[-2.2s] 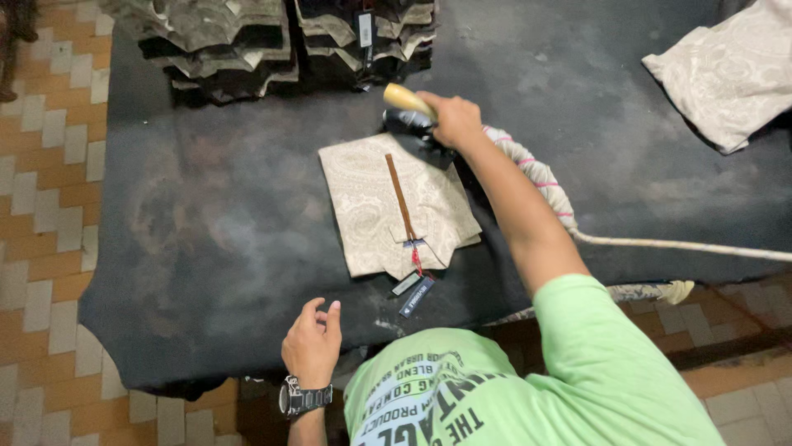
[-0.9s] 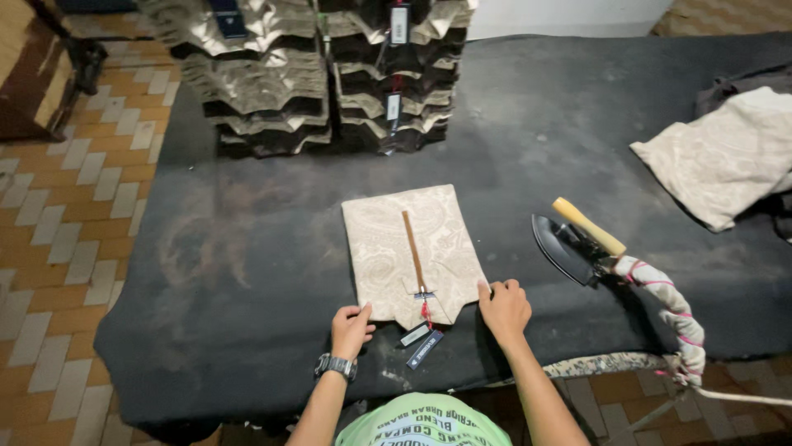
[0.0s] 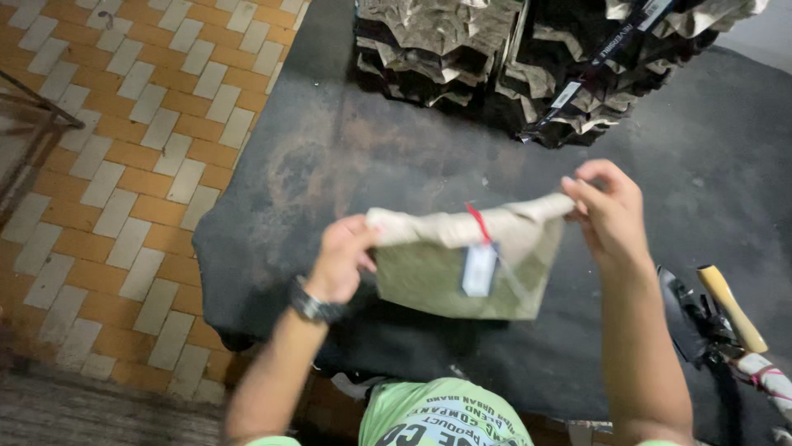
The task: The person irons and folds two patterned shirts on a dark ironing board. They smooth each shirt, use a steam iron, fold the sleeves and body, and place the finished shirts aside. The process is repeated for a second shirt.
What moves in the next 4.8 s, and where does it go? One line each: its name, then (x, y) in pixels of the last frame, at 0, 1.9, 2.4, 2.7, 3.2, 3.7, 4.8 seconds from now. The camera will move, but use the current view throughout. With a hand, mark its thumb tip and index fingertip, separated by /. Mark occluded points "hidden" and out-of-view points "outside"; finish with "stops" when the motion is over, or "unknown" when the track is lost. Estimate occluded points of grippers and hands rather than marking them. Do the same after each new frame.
black steam iron with wooden handle: (708, 317) (672, 305) outside outside stops
beige paisley zip-neck shirt: (464, 258) hidden hidden hidden (308, 146) stops
beige paisley zip-neck shirt: outside outside outside outside (566, 243) (528, 354) (584, 232)
left hand: (381, 228)/(389, 225) (492, 324)/(487, 298) unknown
right hand: (568, 181)/(581, 175) (673, 301)/(685, 280) outside/(784, 370) outside (634, 312)/(626, 297) (543, 418)/(550, 379) (706, 362)/(707, 354)

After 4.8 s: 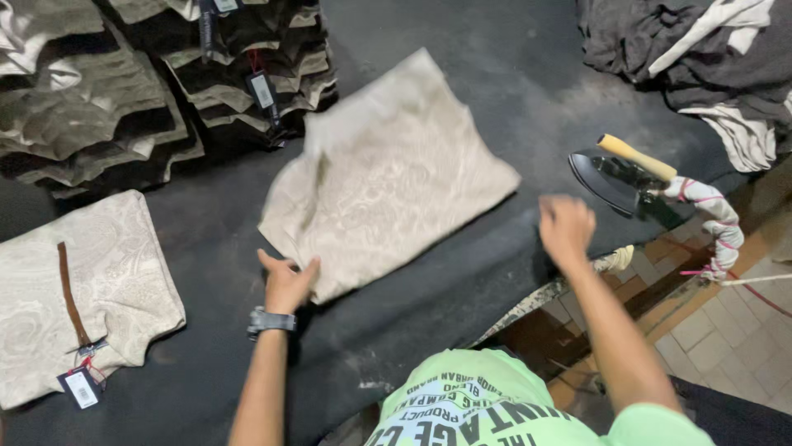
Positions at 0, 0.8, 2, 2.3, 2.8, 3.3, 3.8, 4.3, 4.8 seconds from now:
beige paisley zip-neck shirt: (384, 180) (418, 251) (397, 252) (393, 229) (401, 231) (391, 229) (390, 230) (390, 240) (393, 242)
left hand: (314, 250)/(271, 233) (362, 282)/(372, 288) (306, 306)/(298, 313) (342, 221)/(329, 226) (392, 242)/(394, 240) (260, 249)/(292, 249) (263, 265)/(246, 258) (270, 287)/(243, 275) (326, 253)/(308, 227)
right hand: (545, 209)/(544, 203) (563, 255)/(531, 254) (511, 280)/(522, 273) (439, 273)/(446, 265) (669, 93)/(652, 93) (456, 142)/(450, 136) (459, 146)/(457, 142) (496, 237)/(483, 228) (398, 213)/(392, 219)

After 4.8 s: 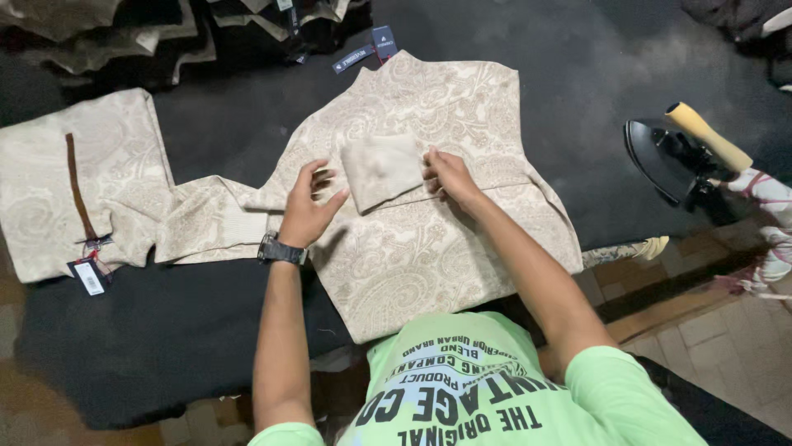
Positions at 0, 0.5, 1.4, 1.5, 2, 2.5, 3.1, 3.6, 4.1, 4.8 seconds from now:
beige paisley zip-neck shirt: (418, 192) (429, 194) (428, 204) (433, 201) (420, 205) (427, 204) (428, 203) (420, 194) (415, 178) (385, 191)
left hand: (345, 196)/(327, 164) (236, 244)/(227, 231) (296, 184)/(305, 170) (291, 190)/(295, 181) (284, 181)/(289, 159) (283, 173)/(281, 155) (327, 269)/(329, 258) (520, 171)/(504, 131) (498, 116)/(483, 114) (444, 169)/(415, 147)
right hand: (428, 158)/(420, 163) (397, 164)/(394, 150) (586, 234)/(526, 210) (576, 235)/(530, 218) (548, 133)/(552, 125) (486, 187)/(481, 168) (577, 267)/(592, 257) (567, 274)/(571, 274) (528, 347)/(528, 333) (501, 308)/(504, 294)

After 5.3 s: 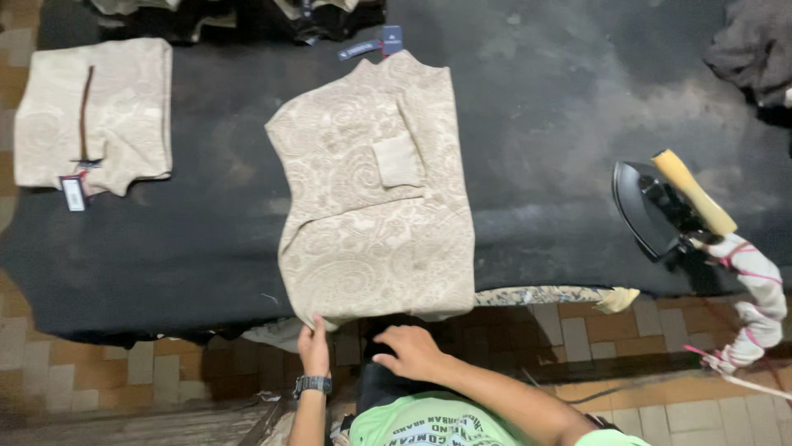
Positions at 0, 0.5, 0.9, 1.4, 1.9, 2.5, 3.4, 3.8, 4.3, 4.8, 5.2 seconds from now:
beige paisley zip-neck shirt: (377, 192) (387, 179) (411, 183) (409, 179) (402, 180) (404, 191) (405, 225) (409, 250) (409, 251) (407, 200) (414, 207)
left hand: (317, 315)/(323, 315) (312, 167)/(299, 178) (409, 148)/(392, 135) (393, 155)/(385, 130) (369, 301)/(363, 298) (359, 304)/(356, 304) (367, 389)/(372, 371) (356, 410)/(370, 398) (359, 413)/(370, 409) (366, 326)/(364, 323) (375, 324)/(371, 320)
right hand: (377, 361)/(378, 341) (357, 330)/(359, 325) (411, 318)/(410, 318) (411, 308)/(423, 299) (428, 326)/(428, 321) (465, 319)/(466, 319) (460, 387)/(456, 366) (477, 392)/(470, 390) (482, 396)/(480, 393) (469, 313)/(476, 309) (474, 314)/(473, 315)

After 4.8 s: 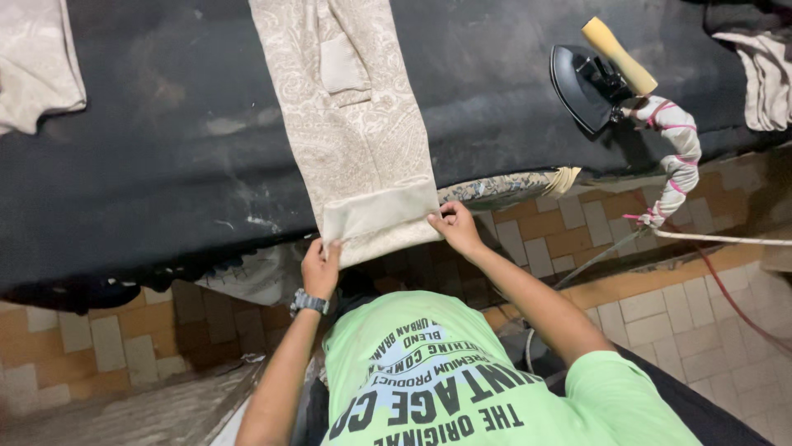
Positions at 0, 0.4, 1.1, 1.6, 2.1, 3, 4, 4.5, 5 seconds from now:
black steam iron with wooden handle: (596, 78) (596, 78) (596, 78) (596, 78) (596, 78) (596, 78) (596, 78) (596, 78) (574, 78)
beige paisley zip-neck shirt: (353, 114) (353, 108) (348, 97) outside outside outside (335, 40) (330, 22) (323, 4)
left hand: (335, 244)/(333, 244) (342, 238)/(339, 238) (336, 238)/(340, 244) (310, 174)/(310, 150) (276, 42)/(274, 50) (317, 115)/(315, 126) (295, 67)/(301, 81) (285, 70)/(286, 77) (295, 76)/(293, 80)
right hand: (431, 218)/(437, 214) (436, 217)/(436, 220) (444, 221)/(449, 214) (485, 176)/(460, 147) (381, 19)/(383, 18) (419, 91)/(419, 101) (406, 50)/(403, 64) (412, 48)/(414, 55) (576, 40)/(583, 44)

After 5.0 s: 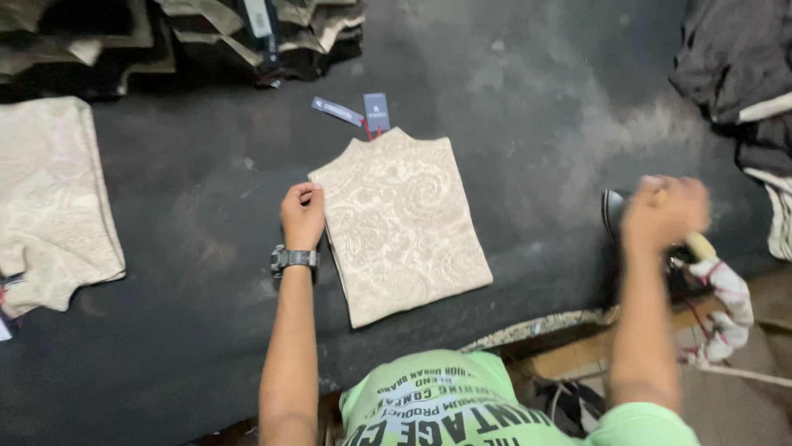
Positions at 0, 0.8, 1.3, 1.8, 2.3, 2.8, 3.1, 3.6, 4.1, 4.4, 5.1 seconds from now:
black steam iron with wooden handle: (643, 221) (488, 204) (387, 175) (325, 200) (405, 239) (458, 257) (519, 250) (562, 216) stops
beige paisley zip-neck shirt: (400, 225) (402, 260) (402, 260) (402, 260) (402, 260) (402, 260) (402, 260) (395, 231) (402, 219) (395, 240) (369, 249)
left hand: (319, 188)/(314, 188) (350, 214)/(341, 223) (335, 214)/(319, 218) (353, 295)/(351, 297) (294, 305)/(274, 290) (301, 286)/(280, 273) (308, 243)/(292, 233) (304, 182)/(284, 174) (285, 206)/(262, 184) (299, 300)/(299, 281) (280, 185)/(283, 188)
right hand: (653, 184)/(658, 186) (516, 191)/(504, 168) (403, 164)/(396, 141) (350, 179)/(335, 161) (435, 229)/(414, 210) (486, 246)/(467, 225) (518, 257)/(524, 226) (534, 186)/(547, 169) (470, 125)/(470, 123) (488, 232)/(485, 216) (417, 149)/(415, 159)

